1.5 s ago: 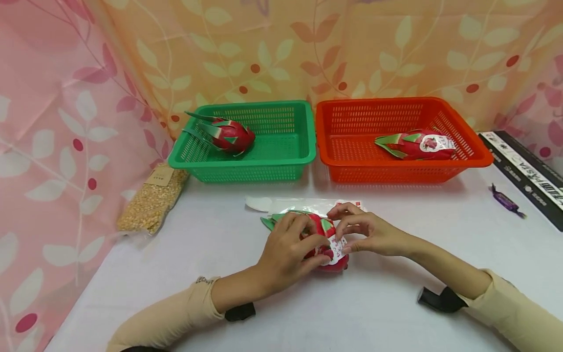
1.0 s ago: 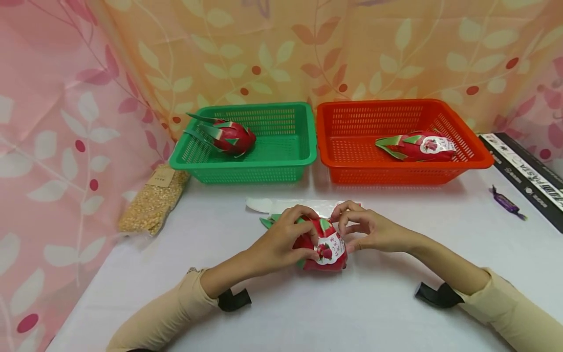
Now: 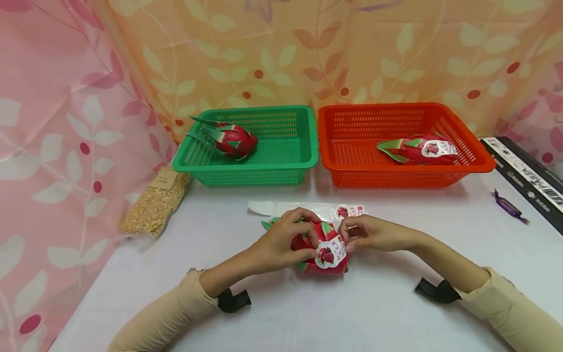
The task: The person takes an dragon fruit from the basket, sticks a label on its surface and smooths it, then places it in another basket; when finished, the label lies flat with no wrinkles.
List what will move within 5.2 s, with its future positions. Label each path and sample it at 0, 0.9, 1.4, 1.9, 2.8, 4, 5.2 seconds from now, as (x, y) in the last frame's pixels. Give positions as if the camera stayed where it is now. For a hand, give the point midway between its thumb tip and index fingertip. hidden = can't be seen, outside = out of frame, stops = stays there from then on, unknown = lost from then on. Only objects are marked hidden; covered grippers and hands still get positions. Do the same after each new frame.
red dragon fruit: (320, 248) (314, 244) (315, 244) (334, 217) (393, 136) (386, 153) (385, 153)
left hand: (314, 252) (250, 171) (242, 166) (242, 167) (243, 167) (243, 169) (214, 97)
right hand: (348, 247) (310, 238) (306, 238) (333, 211) (394, 129) (390, 147) (423, 169)

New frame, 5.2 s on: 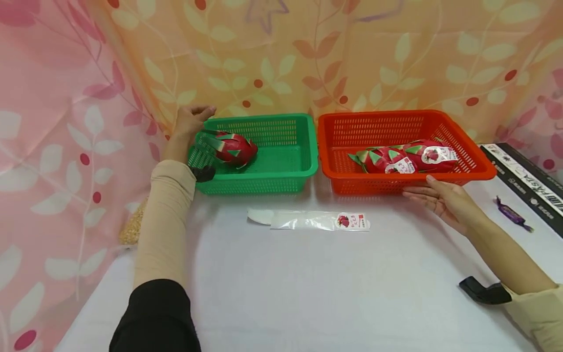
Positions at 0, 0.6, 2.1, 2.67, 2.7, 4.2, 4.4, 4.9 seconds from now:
red dragon fruit: (234, 151) (234, 151) (243, 151) (239, 156) (240, 156) (268, 131) (285, 144) (306, 216)
left hand: (214, 107) (229, 125) (238, 139) (240, 135) (239, 135) (257, 107) (270, 119) (289, 191)

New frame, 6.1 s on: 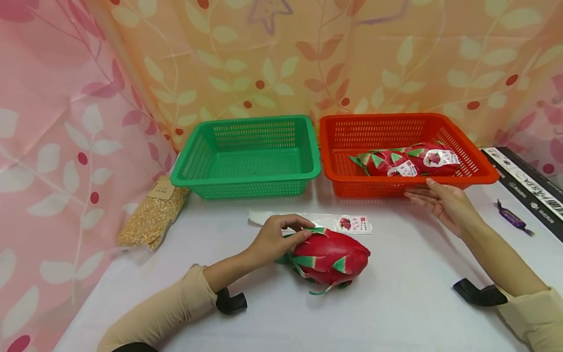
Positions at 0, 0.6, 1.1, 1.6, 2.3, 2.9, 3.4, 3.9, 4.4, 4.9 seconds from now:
white label backing strip: (312, 221) (312, 221) (311, 220) (312, 219) (302, 203) (305, 203) (304, 203) (305, 210) (304, 217) (304, 217)
dragon fruit label sticker: (354, 224) (354, 224) (354, 224) (353, 222) (340, 204) (339, 199) (341, 201) (349, 199) (351, 197) (339, 204)
left hand: (312, 234) (302, 220) (289, 218) (289, 222) (316, 201) (318, 194) (315, 195) (306, 206) (320, 193) (331, 193)
right hand: (425, 180) (392, 203) (352, 225) (352, 225) (337, 203) (333, 194) (339, 198) (353, 187) (350, 184) (334, 186)

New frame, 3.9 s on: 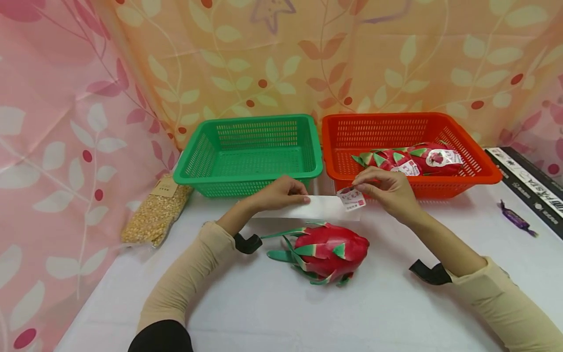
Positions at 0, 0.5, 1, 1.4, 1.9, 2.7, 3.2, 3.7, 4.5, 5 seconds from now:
dragon fruit label sticker: (351, 198) (353, 196) (341, 203) (331, 193) (339, 209) (338, 233) stops
left hand: (308, 204) (322, 192) (333, 192) (323, 186) (324, 207) (323, 233) (318, 235) (330, 235) (317, 239) (298, 223)
right hand: (355, 186) (352, 183) (336, 185) (347, 185) (350, 199) (346, 221) (345, 226) (336, 230) (345, 236) (340, 228)

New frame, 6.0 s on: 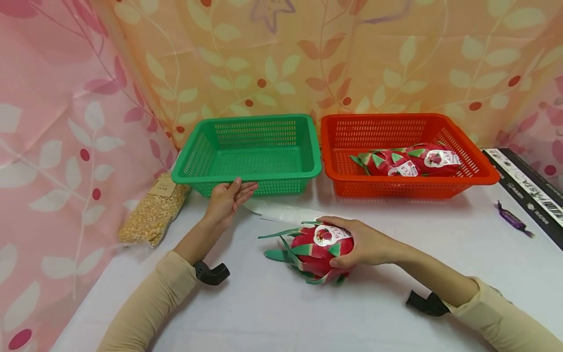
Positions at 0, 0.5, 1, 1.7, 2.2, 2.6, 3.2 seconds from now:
red dragon fruit: (323, 251) (322, 251) (342, 217) (368, 149) (366, 149) (361, 148) (355, 155)
dragon fruit label sticker: (331, 235) (330, 235) (353, 200) (378, 135) (374, 136) (367, 139) (353, 150)
right hand: (323, 244) (324, 244) (345, 208) (371, 135) (367, 138) (364, 142) (358, 153)

